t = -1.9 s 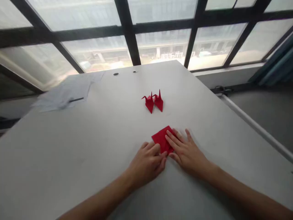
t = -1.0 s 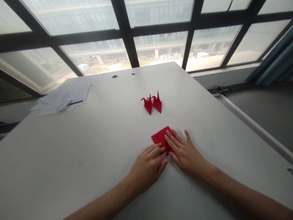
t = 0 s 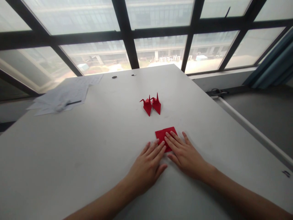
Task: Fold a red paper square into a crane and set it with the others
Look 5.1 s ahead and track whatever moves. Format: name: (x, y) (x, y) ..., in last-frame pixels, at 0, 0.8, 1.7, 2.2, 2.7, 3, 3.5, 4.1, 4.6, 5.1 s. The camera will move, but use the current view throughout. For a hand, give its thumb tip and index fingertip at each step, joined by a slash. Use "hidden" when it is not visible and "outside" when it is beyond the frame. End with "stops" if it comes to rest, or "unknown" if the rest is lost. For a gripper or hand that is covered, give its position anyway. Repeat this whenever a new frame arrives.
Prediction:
partly folded red paper square: (166, 139) (166, 140) (169, 139) (180, 154) (182, 131) (169, 146) (169, 147) (167, 143) stops
left hand: (166, 165)/(169, 146) (167, 166)/(168, 146) (165, 163)/(168, 148) (168, 172)/(175, 162) (156, 153)/(161, 139) (155, 150)/(158, 134) (165, 160)/(166, 154) (161, 154)/(164, 153) (162, 157)/(169, 150) (162, 157)/(169, 150)
right hand: (169, 154)/(164, 139) (169, 155)/(164, 140) (172, 149)/(167, 135) (183, 151)/(177, 138) (183, 135)/(184, 135) (174, 167)/(170, 152) (178, 170)/(172, 157) (176, 148)/(177, 151) (175, 144)/(176, 144) (175, 145)/(175, 144)

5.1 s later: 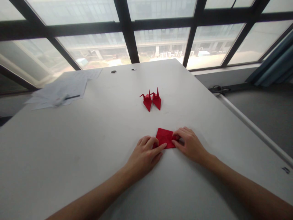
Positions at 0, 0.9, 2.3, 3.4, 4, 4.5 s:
partly folded red paper square: (166, 139) (167, 139) (167, 136) (174, 150) (171, 153) (167, 155)
left hand: (161, 153)/(168, 145) (161, 152)/(168, 145) (164, 163)/(165, 143) (166, 161)/(171, 149) stops
right hand: (174, 141)/(174, 139) (174, 171)/(173, 145) (173, 157)/(170, 140) (181, 144)/(181, 136) (178, 155)/(170, 151) (176, 161)/(168, 157)

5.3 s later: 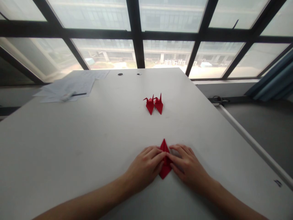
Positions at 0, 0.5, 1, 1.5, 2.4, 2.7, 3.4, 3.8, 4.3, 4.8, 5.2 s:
partly folded red paper square: (165, 159) (165, 159) (166, 159) (166, 158) (165, 159) (165, 158) (161, 133) (163, 129) (162, 132) (165, 132) (167, 133)
left hand: (164, 162)/(169, 157) (164, 167)/(168, 163) (164, 167)/(167, 163) (163, 167)/(167, 161) (162, 168)/(167, 161) (163, 164)/(168, 158) (153, 132)/(149, 121) (157, 127)/(156, 123) (159, 131)/(163, 123) (159, 131)/(160, 125) (161, 131)/(160, 123)
right hand: (173, 163)/(166, 156) (172, 160)/(166, 148) (170, 157)/(165, 143) (169, 149)/(162, 137) (177, 184)/(169, 160) (180, 170)/(172, 157) (171, 132)/(168, 122) (170, 124)/(169, 120) (170, 126)/(169, 121) (173, 124)/(169, 118) (173, 127)/(169, 118)

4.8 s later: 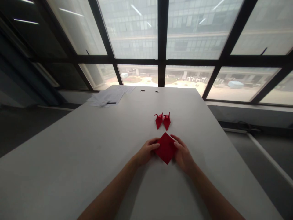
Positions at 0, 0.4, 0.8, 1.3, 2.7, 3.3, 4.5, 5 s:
partly folded red paper square: (166, 148) (168, 149) (167, 148) (170, 144) (171, 152) (172, 151) (170, 157) (171, 157)
left hand: (161, 145)/(164, 140) (162, 146)/(164, 138) (161, 142)/(161, 139) (167, 156)/(173, 152) (168, 152)/(172, 153) (163, 150)/(168, 145) (162, 144)/(165, 138) (167, 153)/(172, 147)
right hand: (174, 143)/(172, 136) (174, 145)/(173, 136) (173, 144)/(173, 140) (176, 149)/(173, 140) (180, 152)/(176, 146) (183, 148)/(179, 147) (178, 149)/(172, 144) (174, 152)/(170, 149)

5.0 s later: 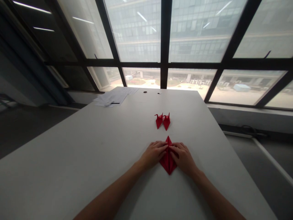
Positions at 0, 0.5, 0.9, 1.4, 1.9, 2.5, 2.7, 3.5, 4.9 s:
partly folded red paper square: (168, 156) (169, 156) (168, 156) (166, 153) (165, 154) (165, 155) (165, 155) (164, 154) (163, 153)
left hand: (165, 152)/(170, 146) (166, 154)/(171, 148) (168, 156)/(171, 148) (160, 159)/(170, 150) (161, 161)/(168, 153) (162, 162)/(168, 154) (162, 162)/(168, 154) (163, 175)/(161, 154) (151, 154)/(156, 144)
right hand: (172, 152)/(168, 148) (173, 153)/(167, 150) (171, 154)/(168, 152) (172, 153)/(168, 152) (164, 162)/(165, 146) (173, 152)/(174, 140) (168, 159)/(166, 146) unknown

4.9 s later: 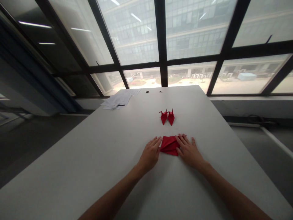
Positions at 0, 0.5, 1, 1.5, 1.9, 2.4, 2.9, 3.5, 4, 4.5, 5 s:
left hand: (160, 147)/(163, 138) (168, 154)/(169, 145) (171, 156)/(172, 152) (171, 158)/(171, 150) (170, 159)/(170, 151) (171, 160)/(171, 151) (171, 160)/(171, 152) (170, 161)/(169, 152) (165, 161)/(171, 157) (166, 168)/(171, 162) (163, 161)/(169, 151)
right hand: (178, 148)/(176, 137) (175, 150)/(173, 145) (173, 156)/(171, 144) (172, 156)/(170, 143) (173, 156)/(171, 144) (173, 156)/(171, 144) (175, 152)/(172, 140) (176, 157)/(169, 158) stops

